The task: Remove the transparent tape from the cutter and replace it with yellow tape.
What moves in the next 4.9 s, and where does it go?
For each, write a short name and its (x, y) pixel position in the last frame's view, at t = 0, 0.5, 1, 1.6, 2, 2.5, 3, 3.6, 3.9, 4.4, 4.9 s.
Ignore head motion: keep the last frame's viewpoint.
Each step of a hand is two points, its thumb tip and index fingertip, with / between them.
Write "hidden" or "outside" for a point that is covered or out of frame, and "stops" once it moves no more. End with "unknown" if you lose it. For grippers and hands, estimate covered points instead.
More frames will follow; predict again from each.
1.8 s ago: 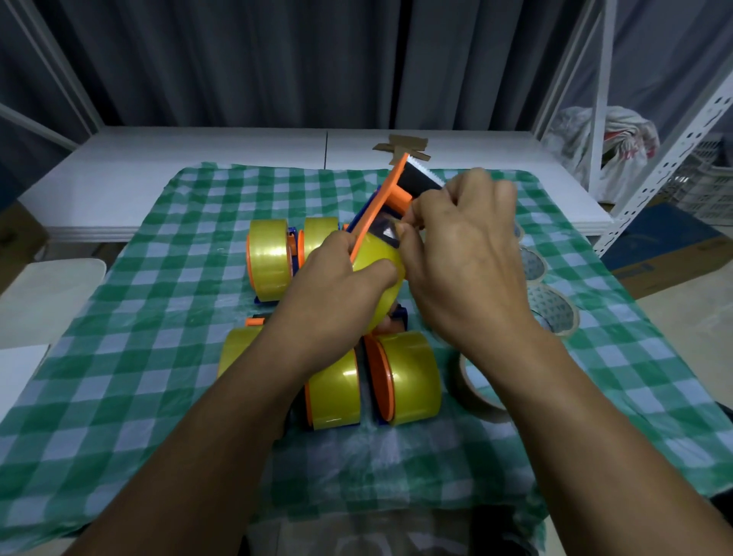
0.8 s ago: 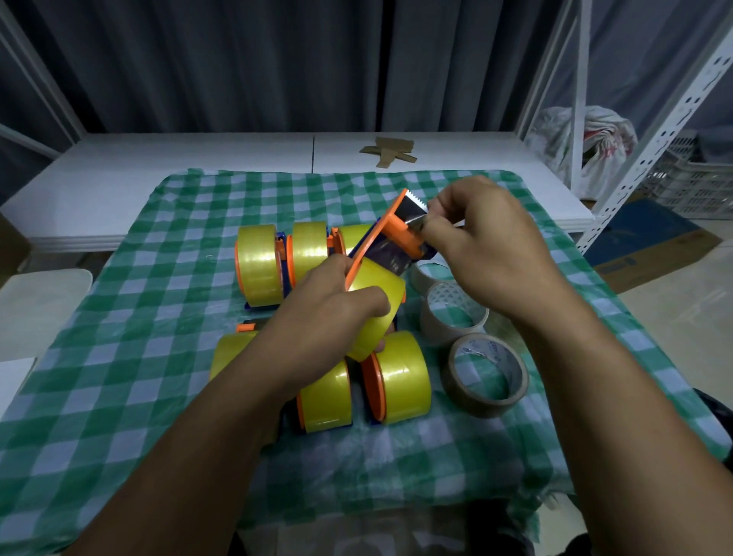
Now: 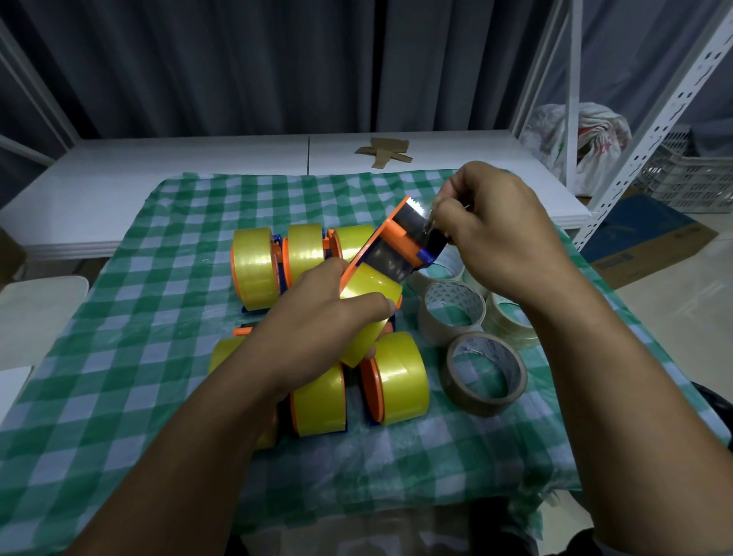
orange and blue tape dispenser with yellow roll: (380, 273) (383, 268) (384, 268) (386, 264) (389, 272) (384, 273) (381, 252) (388, 263) (388, 264) (372, 297) (348, 280)
small strip of clear tape: hidden (437, 192) (443, 190) (444, 180) (455, 185) (453, 192) (449, 165) (464, 162) (459, 152) (417, 151) (393, 148)
left hand: (393, 305)/(376, 296) (390, 306)/(382, 294) (403, 315)/(384, 297) (410, 338)/(384, 292) (404, 347)/(389, 287) (373, 355)/(379, 296) (395, 317)/(379, 267) (395, 357)/(379, 275) (371, 267)/(363, 266) (374, 199)/(414, 192) (366, 194)/(381, 212)
right hand: (440, 199)/(440, 208) (461, 179)/(460, 188) (466, 180)/(461, 190) (469, 173)/(464, 187) (486, 175)/(478, 189) (484, 182)/(473, 192) (481, 146)/(473, 157) (503, 149)/(489, 171) (493, 140)/(490, 141) (444, 135)/(431, 142) (427, 147)/(420, 137)

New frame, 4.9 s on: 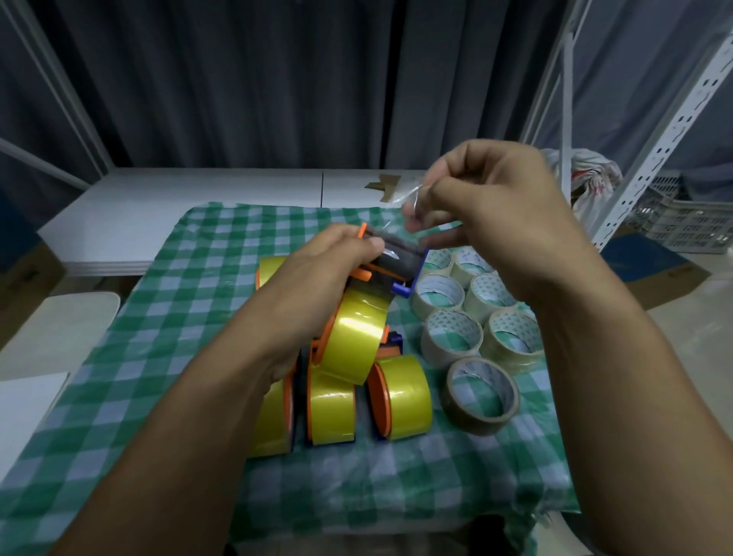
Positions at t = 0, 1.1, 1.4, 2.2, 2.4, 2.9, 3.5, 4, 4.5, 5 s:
orange and blue tape dispenser with yellow roll: (366, 305) (367, 302) (363, 309) (366, 307) (369, 305) (373, 306) (368, 301) (330, 284) (279, 289) (169, 295)
small strip of clear tape: (407, 202) hidden hidden (425, 258) (429, 259) (428, 260) (424, 264) (368, 277) (315, 289) (255, 303)
left hand: (385, 237)/(395, 251) (380, 244)/(392, 258) (380, 247)/(393, 250) (352, 273)/(393, 264) (365, 279)/(401, 263) (390, 237)/(403, 266) (371, 219)/(383, 256) (326, 173)/(362, 211) (256, 185)/(309, 222) (107, 193)/(186, 227)
right hand: (433, 202)/(428, 195) (410, 223)/(388, 221) (414, 211)/(410, 240) (405, 229)/(407, 242) (409, 230)/(409, 242) (405, 233)/(406, 245) (413, 232)/(416, 240) (426, 239)/(404, 227) (403, 256)/(377, 250) (241, 285)/(223, 291)

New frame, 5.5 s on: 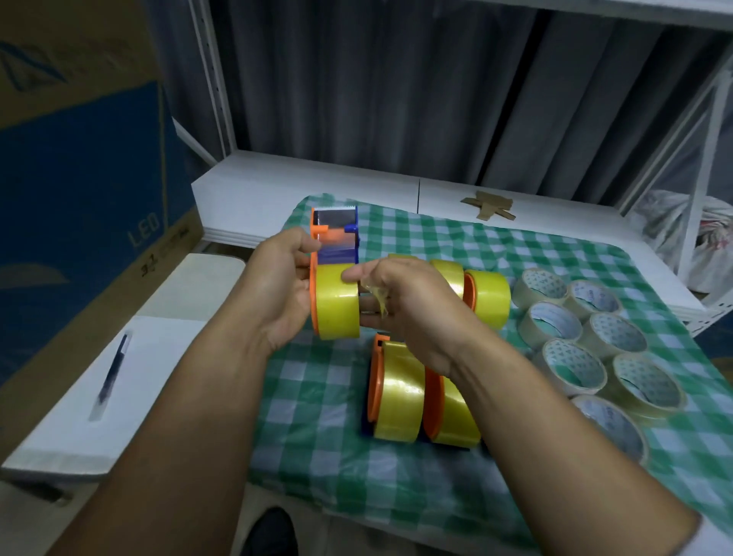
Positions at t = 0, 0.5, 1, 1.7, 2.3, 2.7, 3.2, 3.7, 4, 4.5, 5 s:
orange and blue tape dispenser with yellow roll: (336, 275) (334, 276) (344, 288) (356, 293) (357, 291) (355, 289) (347, 286) stops
small strip of clear tape: (379, 296) (372, 270) (395, 265) (472, 261) (478, 270) (476, 273) (485, 281) (495, 291) (491, 292) (499, 293) (496, 299)
left hand: (315, 250)/(340, 250) (314, 268)/(338, 266) (339, 276)/(339, 273) (362, 281)/(359, 280) (358, 275)/(357, 273) (355, 270)/(329, 259) (495, 269)/(496, 267) (483, 295)/(482, 286) (482, 292)/(485, 285) (490, 300)/(499, 296) (484, 296)/(494, 289)
right hand: (360, 280)/(339, 279) (359, 265)/(338, 265) (389, 262)/(369, 262) (458, 255)/(434, 246) (468, 260)/(444, 252) (469, 264)/(446, 255) (480, 254)/(468, 259) (501, 267)/(492, 285) (500, 293)/(492, 281) (505, 292)/(503, 291) (493, 303)/(501, 289)

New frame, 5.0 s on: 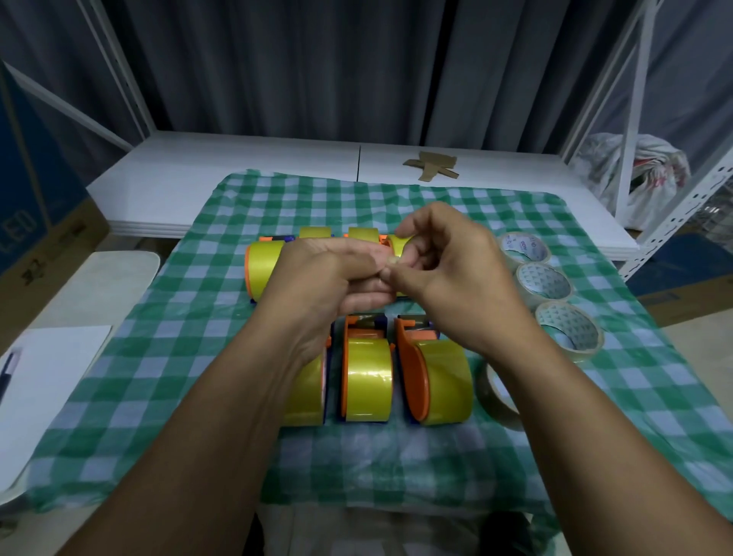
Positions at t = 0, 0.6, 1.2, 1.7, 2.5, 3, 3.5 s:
small strip of clear tape: (387, 264) (409, 256) (435, 246) (535, 272) hidden hidden hidden
left hand: (376, 262)/(385, 253) (387, 262)/(394, 256) (428, 254)/(423, 243) (519, 293)/(520, 263) (687, 392)/(695, 390) (701, 404)/(722, 407) (620, 385)/(619, 382)
right hand: (384, 269)/(389, 252) (391, 256)/(387, 252) (448, 249)/(444, 240) (541, 281)/(552, 289) outside outside (710, 402)/(713, 399)

